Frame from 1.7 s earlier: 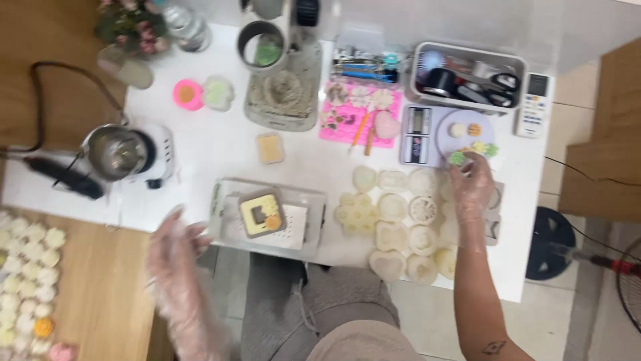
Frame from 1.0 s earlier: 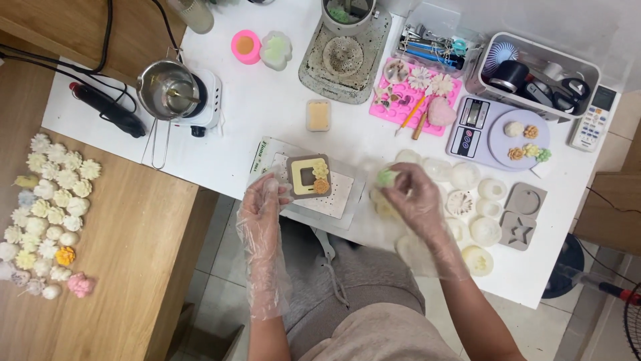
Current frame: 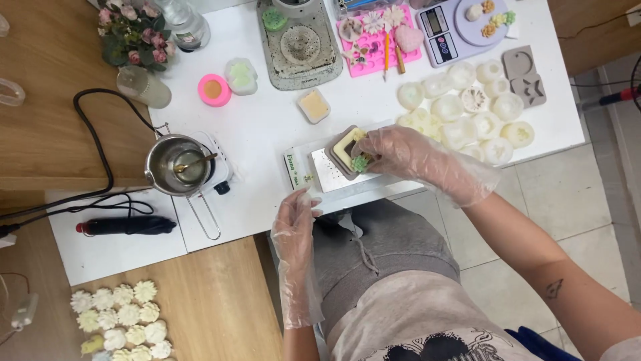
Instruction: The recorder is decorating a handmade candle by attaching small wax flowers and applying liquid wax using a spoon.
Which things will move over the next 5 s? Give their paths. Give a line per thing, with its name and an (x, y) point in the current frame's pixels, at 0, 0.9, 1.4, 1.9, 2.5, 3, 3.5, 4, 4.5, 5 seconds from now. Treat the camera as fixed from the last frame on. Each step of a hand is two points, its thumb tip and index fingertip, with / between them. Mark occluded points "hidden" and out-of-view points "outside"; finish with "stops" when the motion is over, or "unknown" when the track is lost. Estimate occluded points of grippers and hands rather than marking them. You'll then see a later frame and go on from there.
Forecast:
green wax succulent flower: (360, 162) (355, 162) (277, 221) (209, 224) (182, 213) (176, 206) (171, 203) (208, 185) (312, 162) (326, 155)
long gold spoon: (196, 162) (196, 162) (196, 162) (194, 156) (184, 134) (203, 148) (218, 146) (306, 140) (411, 176) (421, 183)
left hand: (307, 199)/(307, 187) (321, 211)/(312, 196) (289, 213)/(284, 201) (215, 223)/(206, 212) (187, 210)/(184, 199) (185, 207)/(178, 198) (180, 206)/(170, 194) (215, 192)/(204, 174) (316, 169)/(312, 152) (329, 166)/(329, 149)
right hand: (371, 173)/(356, 153) (370, 167)/(352, 151) (296, 229)/(270, 192) (212, 146)/(223, 142) (207, 123)/(201, 123) (222, 126)/(222, 130) (244, 122)/(242, 131) (348, 123)/(338, 132) (454, 180)/(438, 181) (460, 195)/(445, 193)

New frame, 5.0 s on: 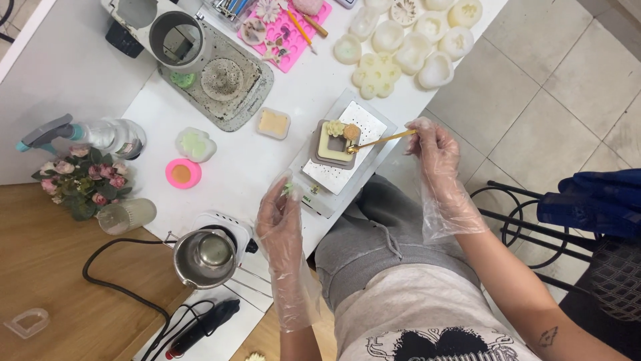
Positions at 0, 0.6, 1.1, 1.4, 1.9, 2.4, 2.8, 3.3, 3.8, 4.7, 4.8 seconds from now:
green wax succulent flower: (287, 188) (287, 184) (285, 184) (285, 184) (287, 183) (287, 182) (288, 182) (289, 182) (290, 182) (300, 183) (302, 182)
long gold spoon: (383, 139) (381, 138) (379, 137) (379, 137) (371, 160) (371, 159) (369, 162) stops
left hand: (297, 194)/(286, 179) (296, 191)/(285, 176) (294, 191)/(284, 176) (295, 191)/(284, 176) (295, 190)/(285, 175) (296, 190)/(286, 175) (297, 189)/(286, 175) (298, 189)/(288, 174) (298, 189)/(289, 175) (311, 188)/(298, 175) (313, 186)/(299, 175)
right hand: (423, 123)/(410, 129) (424, 122)/(411, 128) (424, 123)/(410, 127) (421, 125)/(406, 129) (394, 177)/(390, 168) (390, 179)/(387, 168) (384, 183)/(382, 171) (381, 181)/(380, 171) (381, 183)/(375, 172) stops

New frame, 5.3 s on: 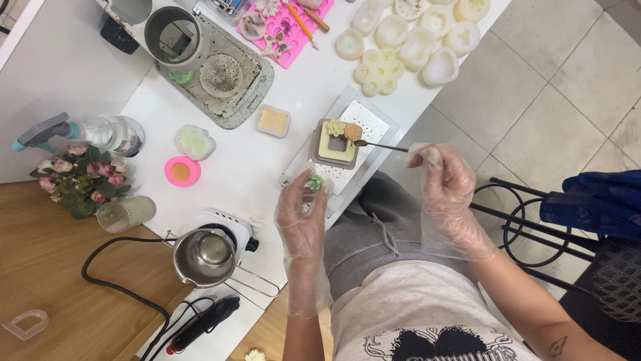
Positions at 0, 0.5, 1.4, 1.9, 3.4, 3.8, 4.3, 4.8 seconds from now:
green wax succulent flower: (314, 183) (346, 159) (343, 157) (336, 157) (353, 148) stops
long gold spoon: (391, 147) (402, 136) (401, 135) (289, 188) (220, 243) stops
left hand: (329, 189)/(313, 170) (355, 165)/(332, 143) (352, 162)/(330, 141) (293, 232)/(259, 227) (366, 165)/(338, 144) (364, 160)/(338, 142) (363, 157)/(342, 143) (363, 156)/(345, 141)
right hand: (421, 158)/(415, 156) (454, 139)/(439, 137) (451, 138)/(438, 136) (325, 177)/(318, 178) (356, 150)/(373, 129) (366, 150)/(375, 127) (373, 131)/(377, 124) (379, 129)/(383, 123)

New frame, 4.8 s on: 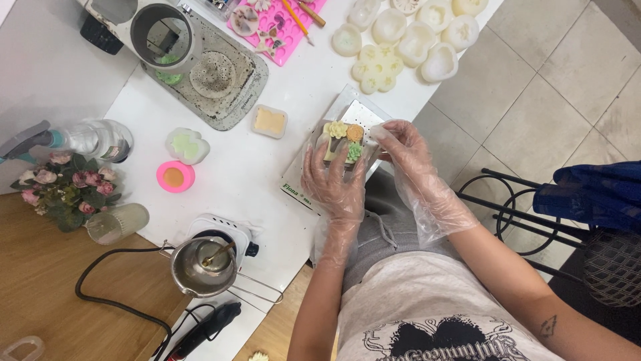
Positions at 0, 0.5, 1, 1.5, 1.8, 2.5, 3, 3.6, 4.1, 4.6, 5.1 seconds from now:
green wax succulent flower: (354, 151) (355, 150) (355, 152) (356, 152) (354, 150) (357, 146) (354, 148) (343, 146) (342, 158) (332, 180) (329, 154)
cream square-frame candle with orange flower: (340, 143) (340, 143) (340, 143) (340, 143) (340, 143) (340, 143) (336, 143) (323, 147) (325, 162) (324, 198) (328, 175)
pale yellow wax flower: (338, 129) (338, 129) (338, 129) (338, 129) (338, 129) (338, 129) (331, 130) (313, 135) (312, 156) (308, 198) (312, 182)
yellow-handled craft knife: (294, 19) (294, 19) (294, 19) (294, 19) (294, 19) (294, 19) (294, 19) (294, 19) (294, 19) (294, 19) (277, 31)
left hand: (364, 160)/(346, 146) (364, 160)/(348, 148) (365, 159)/(348, 147) (366, 156)/(347, 147) (367, 156)/(346, 144) (352, 163)/(327, 104) (348, 167)/(339, 104) (338, 171)/(310, 120) (341, 181)/(303, 145) (345, 203)/(292, 194) (351, 176)/(289, 187)
right hand: (380, 134)/(382, 127) (386, 135)/(390, 129) (388, 135)/(392, 130) (393, 133)/(395, 129) (393, 133)/(396, 129) (383, 143)/(380, 127) (388, 144)/(385, 129) (390, 142)/(387, 129) (414, 105)/(410, 94) (307, 44)/(308, 36) (277, 46)/(268, 21)

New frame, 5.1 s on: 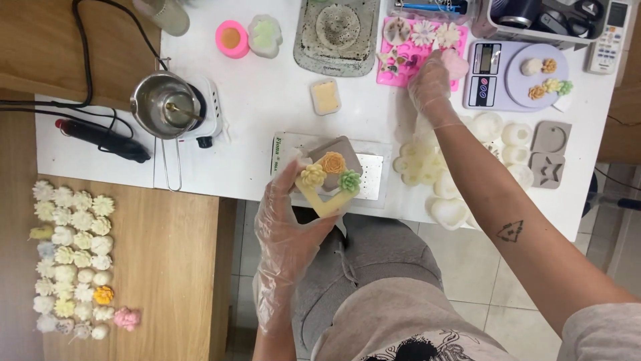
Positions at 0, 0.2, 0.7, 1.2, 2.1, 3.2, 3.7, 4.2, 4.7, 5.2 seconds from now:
green wax succulent flower: (350, 180) (345, 181) (324, 166) (331, 156) (331, 145) (345, 182) (347, 184) (345, 179) (346, 177) hidden
cream square-frame candle with orange flower: (327, 188) (325, 187) (307, 171) (316, 160) (317, 153) (328, 183) (331, 184) (330, 179) (330, 176) (335, 167)
pale yellow wax flower: (312, 175) (310, 175) (294, 159) (306, 147) (306, 145) (320, 171) (323, 173) (322, 169) (322, 165) hidden
yellow-handled craft knife: (438, 65) (430, 59) (419, 117) (343, 218) (341, 214) (393, 222) (360, 212) (370, 206) (372, 204) (272, 176)
left hand: (339, 212)/(297, 158) (339, 208)/(292, 158) (316, 195)/(280, 147) (323, 180)/(293, 135) (330, 170)/(292, 138) (338, 201)/(300, 152) (341, 200)/(306, 149) (339, 181)/(313, 141) (338, 176)/(314, 141) (289, 199)/(264, 170)
right hand: (419, 67)/(439, 47) (425, 67)/(453, 44) (440, 122)/(435, 113) (372, 218)/(371, 201) (367, 218)/(367, 205) (417, 220)/(414, 213) (393, 206)/(391, 199) (400, 203)/(399, 196) (400, 205)/(399, 199) (311, 174)/(312, 167)

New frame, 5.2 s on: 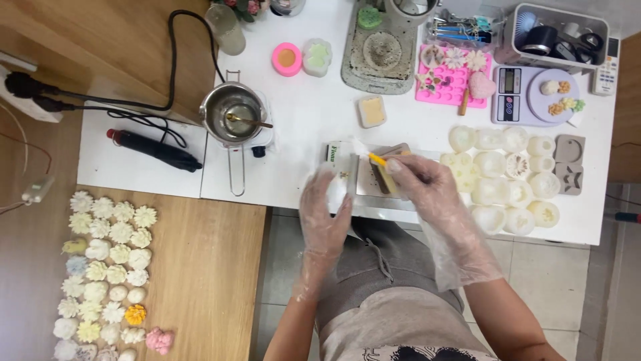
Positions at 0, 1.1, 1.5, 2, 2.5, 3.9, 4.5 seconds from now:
long gold spoon: (249, 121) (249, 121) (249, 121) (249, 121) (249, 121) (263, 122) (317, 111)
pale yellow wax flower: hidden (396, 153) (396, 153) (396, 153) hidden (437, 162) (412, 149)
yellow-handled craft knife: (379, 160) (282, 136) (499, 87) (456, 87) (451, 88) stops
steel melting pot with wire handle: (233, 113) (233, 113) (233, 113) (233, 113) (233, 113) (245, 116) (302, 108)
left hand: (355, 198)/(335, 170) (245, 168)/(253, 172) (236, 175)/(247, 182) (197, 236)/(185, 249) (239, 194)/(214, 201) (246, 152)/(265, 170) (327, 178)/(333, 187)
right hand: (393, 167)/(385, 164) (296, 150)/(284, 129) (504, 98)/(507, 98) (455, 92)/(466, 87) (409, 177)/(395, 148) (445, 175)/(449, 140) (352, 112)/(351, 108)

